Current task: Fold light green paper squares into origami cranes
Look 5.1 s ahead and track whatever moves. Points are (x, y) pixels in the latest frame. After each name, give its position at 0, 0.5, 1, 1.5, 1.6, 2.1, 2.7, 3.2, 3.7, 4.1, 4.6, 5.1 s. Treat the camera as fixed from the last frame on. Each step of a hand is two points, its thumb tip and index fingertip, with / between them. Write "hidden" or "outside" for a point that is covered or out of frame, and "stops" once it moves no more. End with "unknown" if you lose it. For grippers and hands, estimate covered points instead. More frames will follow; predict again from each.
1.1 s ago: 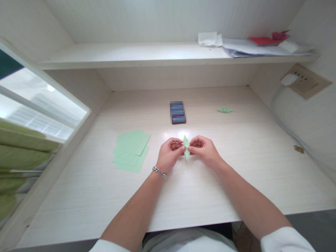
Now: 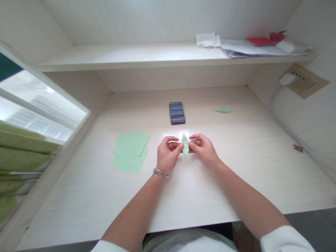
left hand: (185, 145)/(178, 141) (185, 146)/(178, 140) (185, 146)/(179, 138) (188, 148)/(186, 146) (187, 148)/(186, 146) (186, 149)/(186, 146) (185, 149)/(185, 144) (185, 149)/(185, 144) (185, 149)/(186, 147) (186, 150)/(184, 145) (187, 149)/(183, 146) (187, 148)/(186, 148)
right hand: (189, 144)/(191, 140) (189, 146)/(186, 144) (188, 144)/(185, 143) (188, 147)/(187, 145) (189, 148)/(188, 145) (189, 148)/(188, 146) (189, 147)/(188, 144) (190, 147)/(189, 144) (190, 146)/(188, 147) (187, 148)/(188, 145) (188, 147)/(185, 147) (188, 148)/(187, 149)

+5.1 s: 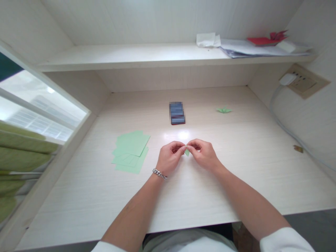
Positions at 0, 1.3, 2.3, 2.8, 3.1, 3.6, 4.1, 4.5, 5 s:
light green folded paper crane: (187, 150) (186, 147) (186, 141) (185, 140) (186, 140) (185, 140) (185, 140) (186, 142) (186, 143)
left hand: (187, 148)/(186, 148) (185, 145)/(183, 146) (184, 145)/(181, 142) (186, 147)/(185, 144) (186, 146)/(186, 143) (186, 146)/(185, 143) (185, 145)/(182, 138) (186, 146)/(184, 143) (186, 147)/(184, 142)
right hand: (188, 148)/(187, 149) (185, 150)/(185, 146) (186, 146)/(186, 146) (188, 144)/(186, 145) (188, 143)/(187, 143) (188, 144)/(186, 143) (189, 143)/(190, 141) (187, 145)/(188, 141) (188, 146)/(186, 144)

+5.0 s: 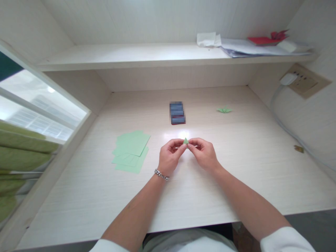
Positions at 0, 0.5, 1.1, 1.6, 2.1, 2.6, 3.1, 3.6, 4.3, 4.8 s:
left hand: (186, 147)/(184, 142) (186, 147)/(186, 146) (188, 148)/(187, 146) (189, 148)/(188, 149) (185, 146)/(186, 146) (186, 147)/(188, 148) stops

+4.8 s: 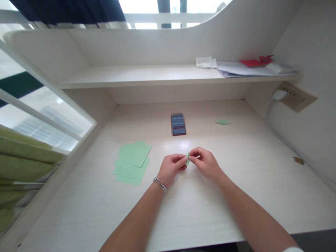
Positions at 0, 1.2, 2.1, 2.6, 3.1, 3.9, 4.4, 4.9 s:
left hand: (188, 159)/(189, 159) (187, 156)/(186, 157) (187, 158)/(187, 154) stops

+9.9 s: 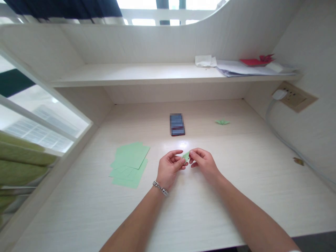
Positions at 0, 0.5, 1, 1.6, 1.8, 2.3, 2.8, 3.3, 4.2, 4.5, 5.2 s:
left hand: (187, 160)/(183, 152) (187, 161)/(182, 154) (187, 158)/(186, 159) (183, 154)/(182, 156) (180, 153)/(180, 155) (186, 159)/(181, 157) (186, 159)/(186, 163) (188, 159)/(187, 167) (183, 156)/(185, 162) (183, 156)/(185, 163) (187, 159)/(186, 164)
right hand: (191, 153)/(189, 157) (192, 152)/(190, 158) (190, 153)/(189, 158) (191, 152)/(190, 157) (194, 150)/(192, 154) (190, 157)/(188, 155) (189, 161)/(190, 166) (189, 160)/(191, 164) (193, 154)/(192, 160) stops

